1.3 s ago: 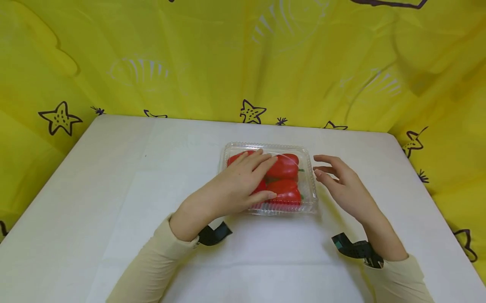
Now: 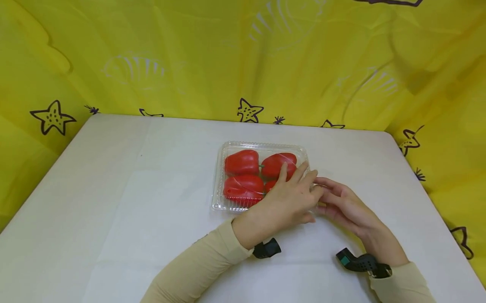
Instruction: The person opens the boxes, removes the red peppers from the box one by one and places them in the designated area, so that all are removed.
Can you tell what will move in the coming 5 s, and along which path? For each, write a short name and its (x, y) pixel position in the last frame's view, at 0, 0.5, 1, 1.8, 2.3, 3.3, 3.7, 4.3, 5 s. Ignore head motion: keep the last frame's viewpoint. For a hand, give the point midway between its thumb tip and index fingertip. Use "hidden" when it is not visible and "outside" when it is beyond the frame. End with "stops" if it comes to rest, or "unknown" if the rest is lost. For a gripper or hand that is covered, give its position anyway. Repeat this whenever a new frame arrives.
left hand: (322, 206) (324, 208) (321, 202) (320, 202) (322, 199) (313, 200) (257, 190) (233, 187) (231, 184)
right hand: (318, 187) (318, 193) (320, 195) (319, 197) (316, 195) (318, 190) (318, 187) (321, 177) (310, 163)

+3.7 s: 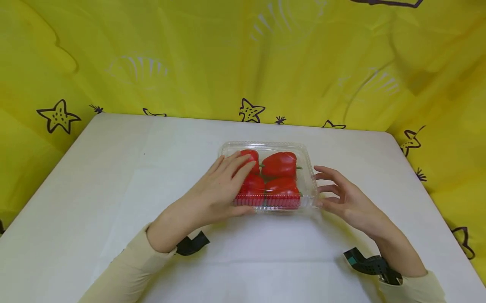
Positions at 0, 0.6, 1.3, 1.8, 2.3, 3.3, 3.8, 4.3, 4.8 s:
clear plastic clamshell box: (264, 177) (265, 177) (265, 175) (267, 172) (266, 170) (269, 172) (268, 169) stops
red bell pepper: (279, 164) (279, 164) (279, 164) (282, 163) (282, 163) (283, 167) (283, 167) (283, 167) (282, 174)
red bell pepper: (283, 194) (283, 194) (283, 194) (280, 190) (277, 189) (285, 196) (285, 196) (285, 196) (285, 204)
left hand: (258, 188) (234, 185) (232, 182) (230, 172) (225, 168) (231, 160) (226, 142) (226, 137) (226, 143)
right hand: (318, 186) (321, 176) (311, 162) (313, 163) (312, 165) (323, 152) (331, 141) (322, 141) (318, 144)

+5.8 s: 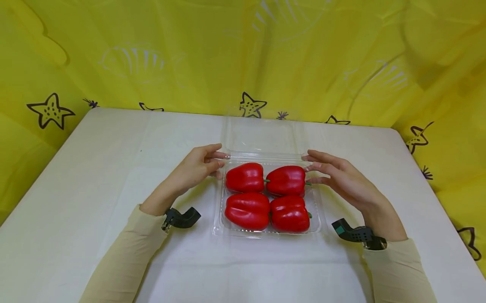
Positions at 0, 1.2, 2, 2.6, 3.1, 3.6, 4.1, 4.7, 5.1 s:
red bell pepper: (289, 214) (285, 206) stops
left hand: (227, 155) (224, 145) (243, 168) (246, 189) stops
right hand: (313, 158) (313, 154) (296, 166) (285, 173) (285, 173) (284, 173) (283, 174) (284, 176) (288, 174)

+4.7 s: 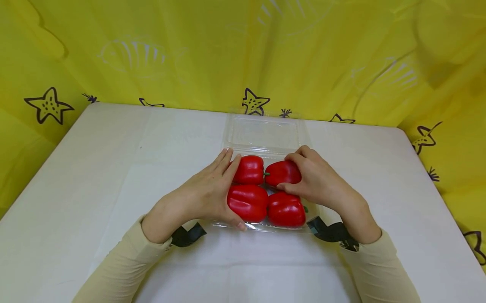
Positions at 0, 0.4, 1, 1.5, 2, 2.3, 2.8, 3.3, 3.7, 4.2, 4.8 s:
red bell pepper: (284, 174) (287, 172) (288, 170) (292, 166) (288, 167) (293, 162) (306, 158) (319, 153) (327, 153) (332, 154) (336, 155)
right hand: (286, 176) (292, 174) (287, 173) (295, 165) (289, 167) (297, 164) (307, 157) (314, 157) (317, 158) (327, 154) (331, 154)

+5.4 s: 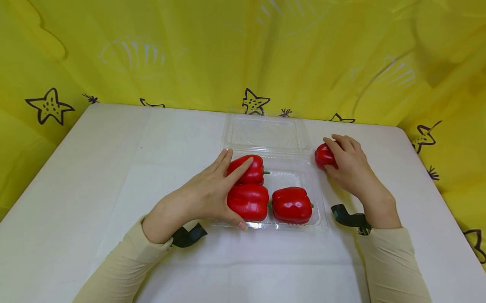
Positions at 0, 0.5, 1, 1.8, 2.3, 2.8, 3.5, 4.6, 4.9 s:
red bell pepper: (332, 157) (334, 157) (334, 158) (345, 159) stops
left hand: (253, 192) (251, 189) (244, 188) unknown
right hand: (329, 155) (333, 156) (335, 157) (338, 153) (327, 153) (312, 162) (290, 185) (286, 206) (286, 208)

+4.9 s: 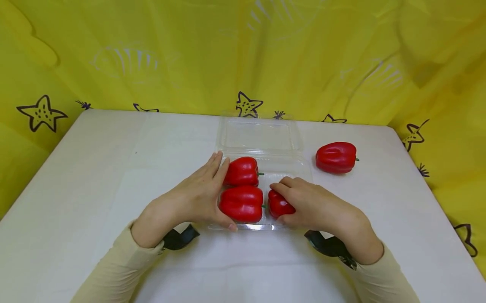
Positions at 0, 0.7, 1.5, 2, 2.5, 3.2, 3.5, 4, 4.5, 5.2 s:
red bell pepper: (286, 203) (289, 196) (321, 171) (347, 162) (372, 152) (381, 151) (380, 153) (376, 157) stops
right hand: (280, 208) (284, 199) (316, 172) (342, 162) (370, 152) (380, 152) (378, 154) (372, 157) stops

